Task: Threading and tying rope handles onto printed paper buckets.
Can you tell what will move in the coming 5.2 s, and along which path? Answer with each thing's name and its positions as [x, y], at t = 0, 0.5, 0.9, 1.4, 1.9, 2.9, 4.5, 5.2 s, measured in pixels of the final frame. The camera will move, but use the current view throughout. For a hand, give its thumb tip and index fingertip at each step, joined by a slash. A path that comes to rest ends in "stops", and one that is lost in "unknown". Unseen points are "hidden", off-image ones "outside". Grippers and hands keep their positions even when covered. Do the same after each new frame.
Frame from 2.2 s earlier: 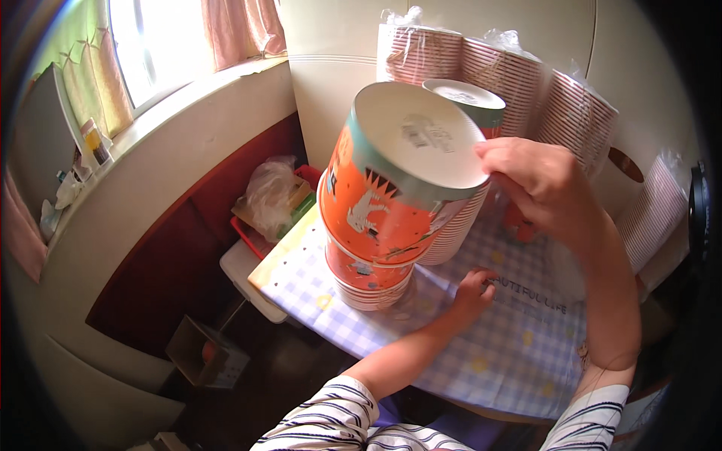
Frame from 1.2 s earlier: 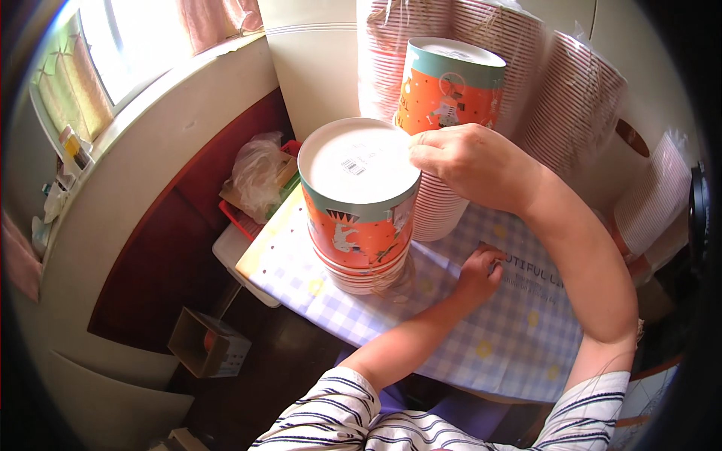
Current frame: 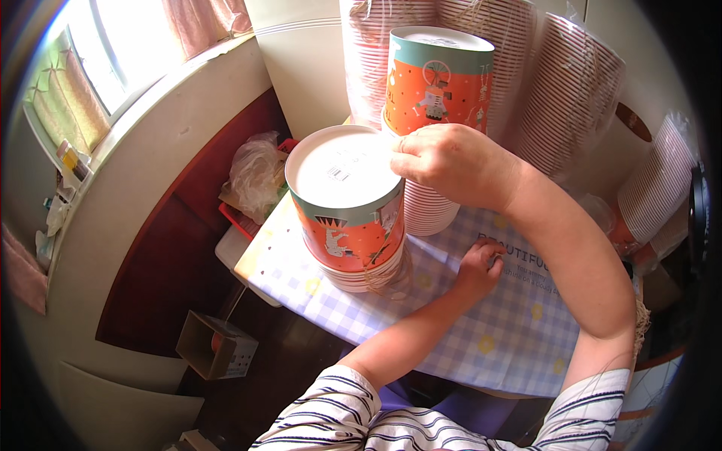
left hand: [497, 258]/[500, 250] [495, 258]/[500, 249] [497, 255]/[497, 247] [492, 258]/[493, 245] [497, 263]/[499, 251] [500, 262]/[500, 254] [500, 269]/[503, 253] [486, 262]/[486, 252]
right hand: [418, 165]/[409, 164] [419, 168]/[402, 161] [484, 219]/[480, 192] [486, 258]/[492, 237] [382, 217]/[380, 188] [382, 218]/[373, 194] [493, 270]/[496, 258] [509, 271]/[507, 270]

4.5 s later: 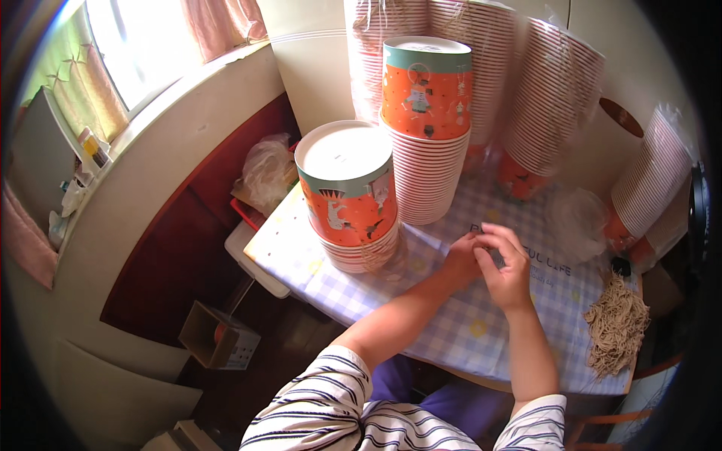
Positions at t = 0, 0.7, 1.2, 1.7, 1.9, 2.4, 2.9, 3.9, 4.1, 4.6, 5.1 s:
left hand: [492, 258]/[495, 243] [479, 252]/[479, 242] [356, 277]/[348, 269] [347, 249]/[298, 222] [349, 249]/[301, 217] [353, 253]/[299, 217] [361, 251]/[305, 217] [362, 258]/[305, 222] stops
right hand: [480, 250]/[483, 239] [501, 261]/[500, 260] [500, 262]/[499, 261] [494, 268]/[494, 265] [473, 262]/[471, 256] [400, 232]/[401, 206] [396, 233]/[390, 207] [397, 231]/[392, 198] [397, 233]/[394, 200] [397, 198]/[380, 158] [390, 203]/[370, 175]

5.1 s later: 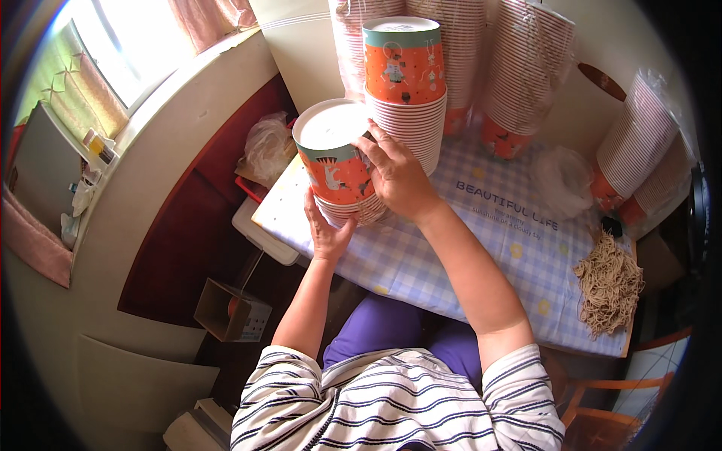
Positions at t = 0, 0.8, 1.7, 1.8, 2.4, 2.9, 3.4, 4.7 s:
orange printed paper bucket: [404, 61] [404, 61] [404, 61] [404, 61] [404, 61] [405, 62] outside [508, 228]
left hand: [355, 216]/[309, 189] [347, 213]/[308, 189] [325, 208]/[301, 193] [321, 208]/[298, 193] [430, 244]/[435, 233] [440, 247]/[443, 240] [441, 249]/[444, 242] [480, 193]/[484, 182]
right hand: [377, 162]/[358, 139] [380, 168]/[360, 144] [460, 254]/[454, 236] [466, 257]/[461, 242] [471, 109]/[478, 89] [414, 49]/[418, 38] outside [562, 264]/[566, 257]

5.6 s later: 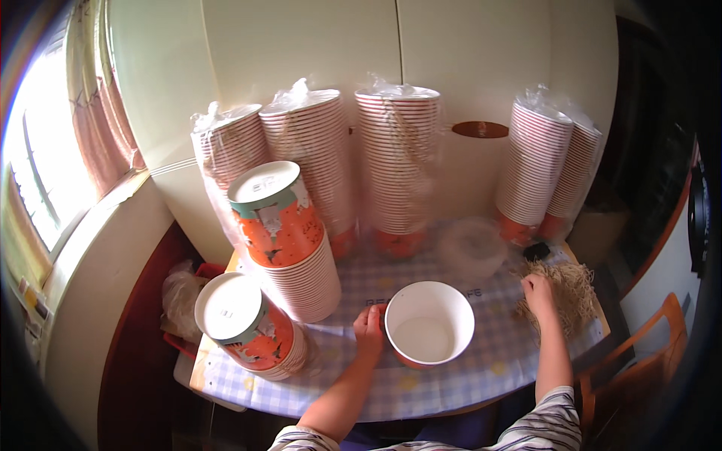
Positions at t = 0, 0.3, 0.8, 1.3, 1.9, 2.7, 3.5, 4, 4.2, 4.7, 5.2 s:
piece of beige rope: hidden [538, 245] [567, 224] [501, 296] [474, 308] [447, 299] [461, 310] [454, 306] stops
left hand: [373, 307]/[385, 307] [376, 307]/[386, 308] [380, 308]/[388, 313] [384, 310]/[388, 309] [373, 309]/[378, 308] [441, 309]/[443, 310] [456, 317]/[453, 316] [449, 312]/[446, 311] stops
right hand: [523, 280]/[526, 281] [543, 246]/[540, 248] [568, 175]/[560, 178] [529, 257]/[516, 257] [485, 303]/[481, 301] [461, 289]/[458, 288] [457, 324]/[449, 297] [458, 307]/[459, 302] stops

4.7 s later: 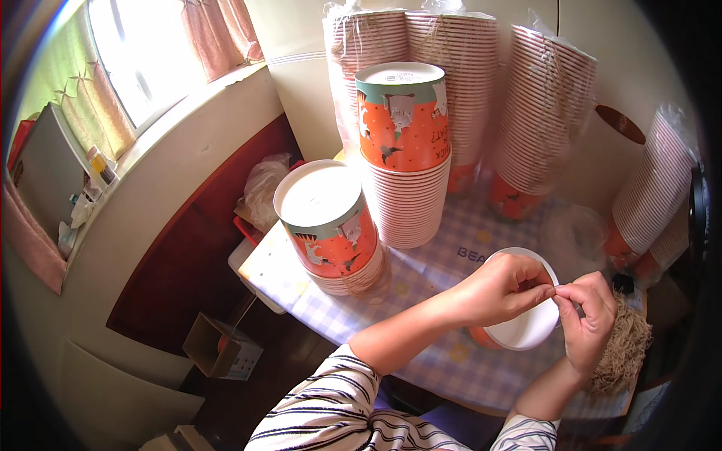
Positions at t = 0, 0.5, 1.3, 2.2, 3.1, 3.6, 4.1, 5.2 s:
piece of beige rope: [555, 290] [554, 289] [553, 290] [559, 302] [562, 309] [562, 308] [562, 308] [511, 265]
left hand: [549, 295]/[547, 291] [548, 292]/[547, 288] [541, 293]/[543, 286] [406, 283]/[411, 267] [315, 244]/[287, 203] [321, 253]/[266, 207] [336, 288]/[291, 242] [491, 256]/[498, 256]
right hand: [557, 296]/[563, 289] [557, 296]/[565, 288] [554, 294]/[562, 288] [562, 305]/[568, 299] [568, 311]/[571, 309] unknown

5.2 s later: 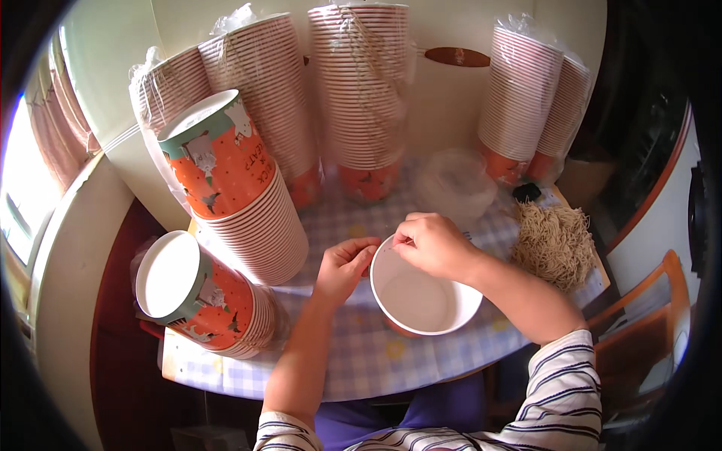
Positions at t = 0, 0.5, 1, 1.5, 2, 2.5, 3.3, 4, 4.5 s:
orange printed paper bucket: [425, 285] [424, 287] [423, 288] [424, 287] [424, 287] [423, 287] [423, 288] [423, 280] [403, 239]
piece of beige rope: [394, 246] [392, 250] [388, 250] [389, 246] [390, 248] [389, 249] [384, 251] [390, 288] [381, 298]
left hand: [371, 246]/[379, 242] [374, 251]/[382, 244] [374, 251]/[382, 244] [375, 251]/[384, 244] [376, 252]/[384, 245] [376, 251]/[385, 245] [376, 249]/[382, 249] [348, 261]/[353, 265] [377, 293]/[378, 299]
right hand: [399, 246]/[401, 245] [397, 250]/[400, 249] [395, 249]/[397, 249] [396, 246]/[399, 246] [397, 248]/[400, 248] [396, 250]/[400, 250] [393, 248]/[398, 248] [407, 362]/[411, 350] [386, 312]/[386, 310]

